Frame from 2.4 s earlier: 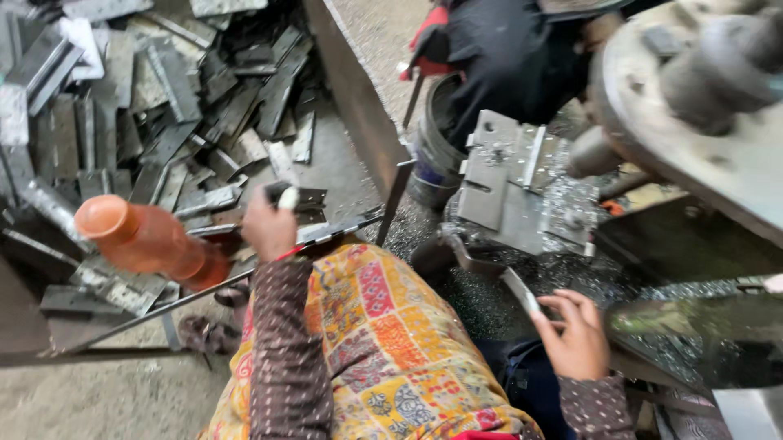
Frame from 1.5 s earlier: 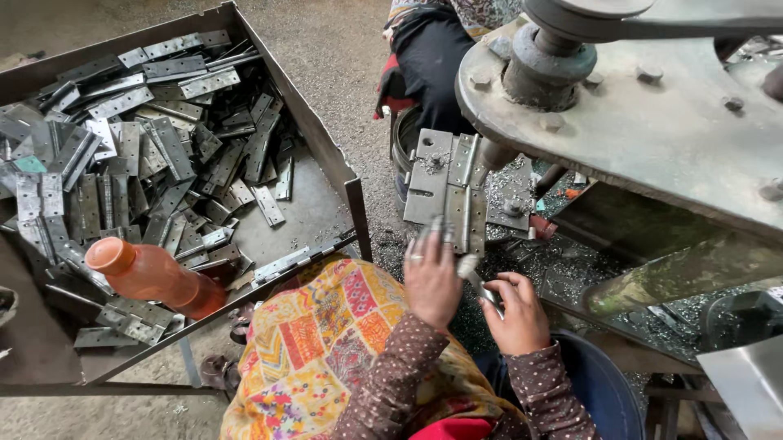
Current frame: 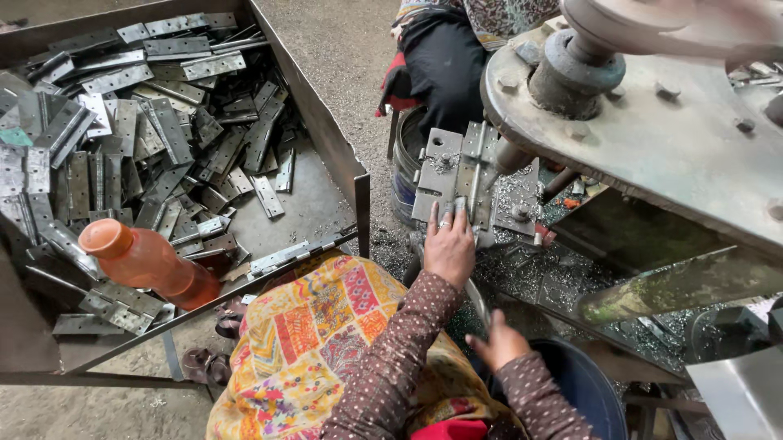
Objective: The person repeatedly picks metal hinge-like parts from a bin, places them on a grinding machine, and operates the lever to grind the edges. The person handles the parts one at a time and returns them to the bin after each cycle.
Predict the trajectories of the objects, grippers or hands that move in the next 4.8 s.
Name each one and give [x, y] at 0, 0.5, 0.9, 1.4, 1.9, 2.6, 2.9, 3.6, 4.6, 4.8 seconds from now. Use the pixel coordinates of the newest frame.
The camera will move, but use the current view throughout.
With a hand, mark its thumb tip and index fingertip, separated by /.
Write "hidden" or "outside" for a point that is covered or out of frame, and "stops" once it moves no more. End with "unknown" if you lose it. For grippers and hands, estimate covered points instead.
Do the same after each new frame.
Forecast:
metal machine lever: [478, 306] [474, 310] [476, 308] [490, 288] [501, 304] [491, 299] [486, 303] [484, 292] [474, 305] [486, 284]
steel hinge: [472, 196] [478, 171] [480, 159] [480, 191] [500, 224] [473, 211] [474, 213] [472, 194] [473, 184] [478, 175]
left hand: [465, 232]/[463, 212] [469, 221]/[466, 214] [477, 191]/[472, 185] [477, 235]/[476, 222] [500, 237]/[499, 231] [466, 241]/[464, 218] [467, 242]/[462, 222] [466, 223]/[462, 204] [462, 224]/[460, 210] [469, 215]/[466, 205]
right hand: [470, 333]/[495, 315] [466, 339]/[489, 320] [469, 332]/[494, 314] [499, 297]/[519, 277] [515, 292]/[532, 278] [504, 298]/[517, 285] [496, 303]/[510, 291] [474, 322]/[500, 310] [468, 335]/[489, 317] [478, 319]/[502, 309]

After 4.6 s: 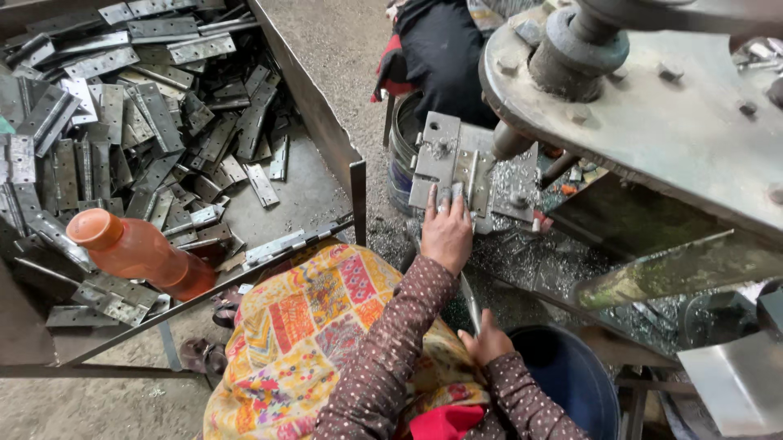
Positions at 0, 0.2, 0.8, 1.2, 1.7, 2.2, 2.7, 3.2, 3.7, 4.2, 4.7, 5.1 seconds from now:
metal machine lever: [470, 303] [482, 283] [481, 290] [472, 306] [467, 282] [480, 268] [495, 263] [507, 274] [496, 272] [482, 275] [482, 283] [488, 290]
steel hinge: [472, 182] [477, 174] [479, 165] [481, 153] [485, 148] stops
steel hinge: [261, 185] [261, 185] [261, 185] [261, 185] [261, 185] [261, 185] [261, 185] [261, 175] [272, 197] [309, 188] [473, 211] [479, 202]
dark steel hinge: hidden hidden hidden hidden [327, 233] [312, 215] [343, 196] stops
left hand: [460, 222]/[458, 208] [468, 213]/[465, 203] [466, 202]/[464, 194] [470, 197]/[466, 188] [316, 243]/[313, 222] [286, 222]/[290, 220] [289, 199]/[277, 188] [267, 189]/[260, 184] [263, 206]/[257, 202] [293, 197]/[281, 184] [459, 237]/[446, 220] [472, 230]/[467, 214]
right hand: [464, 333]/[484, 316] [474, 317]/[498, 308] [471, 321]/[497, 310] [462, 337]/[482, 327] [478, 297]/[490, 277] [494, 287]/[504, 271] [513, 283]/[520, 269] [524, 289]/[530, 281] [511, 288]/[517, 275] [487, 292]/[497, 277] [488, 300]/[496, 286] [488, 305]/[498, 287]

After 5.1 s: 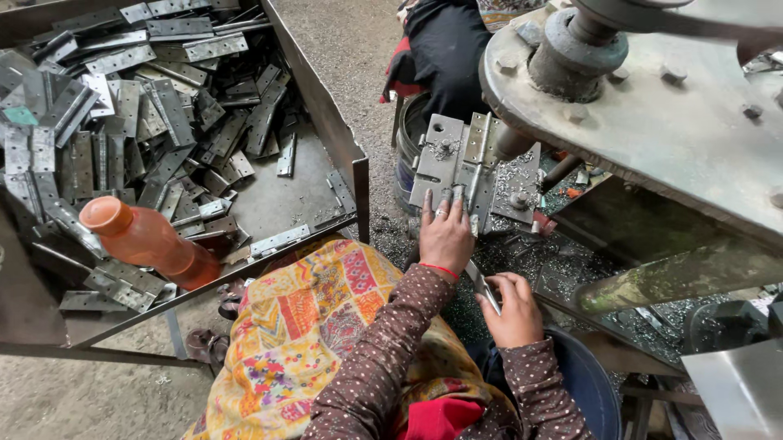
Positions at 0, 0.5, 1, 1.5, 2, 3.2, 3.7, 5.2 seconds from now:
metal machine lever: [481, 284] [471, 306] [471, 308] [470, 308] [480, 287] [489, 290] [488, 287] [484, 280]
steel hinge: [473, 196] [472, 197] [476, 181] [478, 165] [482, 152] [448, 197] [473, 201] [479, 166]
left hand: [466, 223]/[461, 208] [461, 227]/[459, 211] [463, 218]/[461, 199] [469, 199]/[467, 180] [475, 182]/[469, 179] [491, 197]/[488, 194] [471, 229]/[462, 203] [473, 206]/[468, 192]
right hand: [481, 298]/[492, 281] [463, 331]/[488, 314] [460, 333]/[483, 320] [460, 327]/[484, 316] [470, 320]/[497, 309] [503, 286]/[523, 270] [498, 285]/[515, 271] [473, 313]/[502, 301]

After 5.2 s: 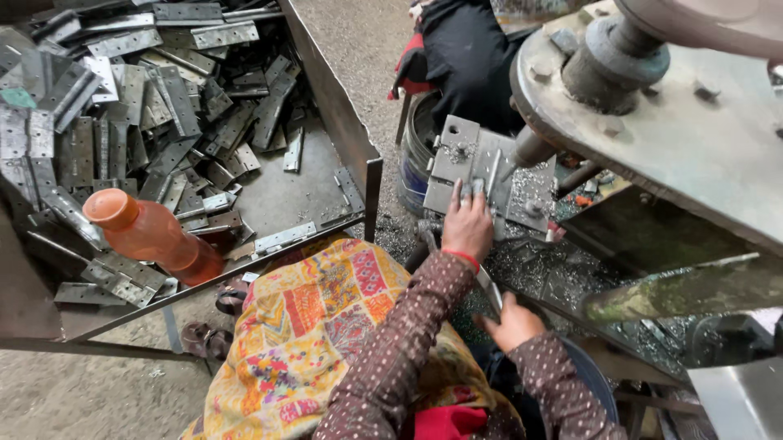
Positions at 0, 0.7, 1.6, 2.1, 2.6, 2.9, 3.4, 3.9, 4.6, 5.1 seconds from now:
metal machine lever: [489, 288] [484, 292] [504, 273] [506, 271] [507, 269] [495, 268] [485, 272] [489, 283] [478, 299] [472, 305]
steel hinge: [492, 174] [491, 163] [490, 152] [490, 152] [490, 152] [490, 152] [490, 152] [490, 152] [490, 152] hidden
steel hinge: hidden hidden [213, 208] [216, 200] [285, 184] [293, 213] [399, 200] [483, 199] [481, 199] [484, 180]
left hand: [484, 215]/[478, 200] [480, 201]/[477, 188] [312, 225]/[304, 200] [242, 205]/[245, 208] [291, 200]/[293, 174] [287, 217]/[291, 198] [383, 227]/[385, 216] [487, 226]/[474, 198] [470, 226]/[468, 213] [470, 223]/[467, 209]
right hand: [477, 322]/[506, 311] [473, 323]/[502, 314] [510, 274]/[524, 264] unknown

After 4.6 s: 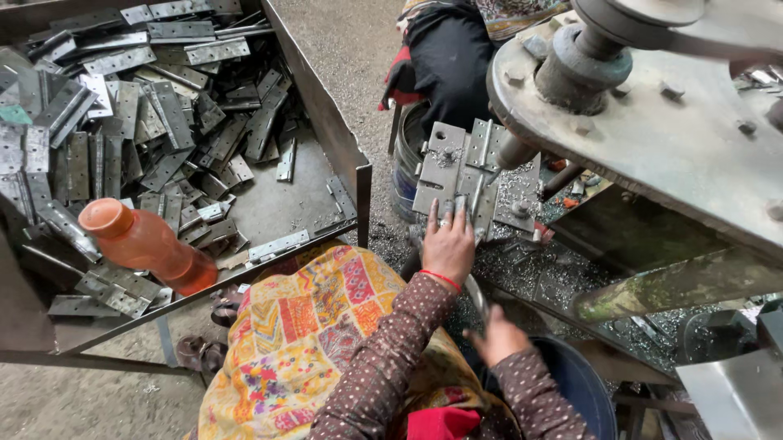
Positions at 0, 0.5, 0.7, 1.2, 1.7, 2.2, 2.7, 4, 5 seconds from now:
metal machine lever: [477, 302] [472, 308] [487, 291] [481, 303] [472, 305] [497, 296] [491, 300] [474, 313] [488, 287]
steel hinge: [476, 200] [478, 181] [487, 182] [487, 171] [484, 153] [483, 223] [449, 198] [479, 205] [483, 173]
left hand: [466, 228]/[464, 215] [466, 225]/[463, 211] [475, 222]/[472, 210] [477, 209]/[474, 197] [473, 189]/[470, 191] [479, 254]/[477, 232] [493, 210]/[495, 192] [468, 230]/[466, 211] [476, 211]/[472, 198]
right hand: [467, 329]/[494, 311] [463, 335]/[489, 317] [476, 320]/[503, 309] [471, 328]/[497, 312] [463, 336]/[487, 319] [505, 288]/[528, 273] [499, 291]/[520, 277] [467, 328]/[484, 316] [476, 317]/[503, 308]

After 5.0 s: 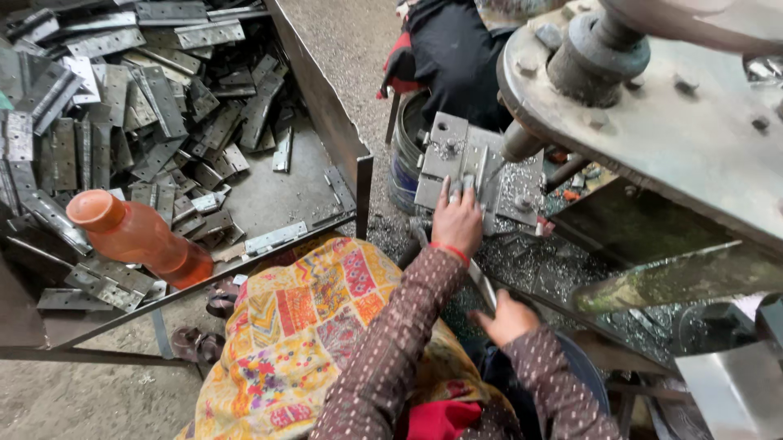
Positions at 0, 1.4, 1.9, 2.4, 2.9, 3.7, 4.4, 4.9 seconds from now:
metal machine lever: [483, 286] [496, 284] [483, 275] [497, 265] [513, 268] [499, 263] [478, 271] [487, 288]
steel hinge: [481, 172] [482, 150] stops
steel hinge: hidden hidden hidden hidden hidden [228, 207] [402, 207] [474, 207]
left hand: [473, 211]/[470, 198] [447, 237]/[448, 214] [319, 237]/[310, 215] [273, 196]/[244, 192] [261, 189]/[221, 186] [261, 193]/[259, 194] [410, 226]/[418, 210] [475, 259]/[481, 237]
right hand: [472, 316]/[498, 307] [497, 297]/[512, 281] [502, 288]/[507, 280] [518, 280]/[522, 278] [524, 278]/[531, 276] [517, 276]/[520, 275] [491, 291]/[495, 285] [486, 295]/[494, 287]

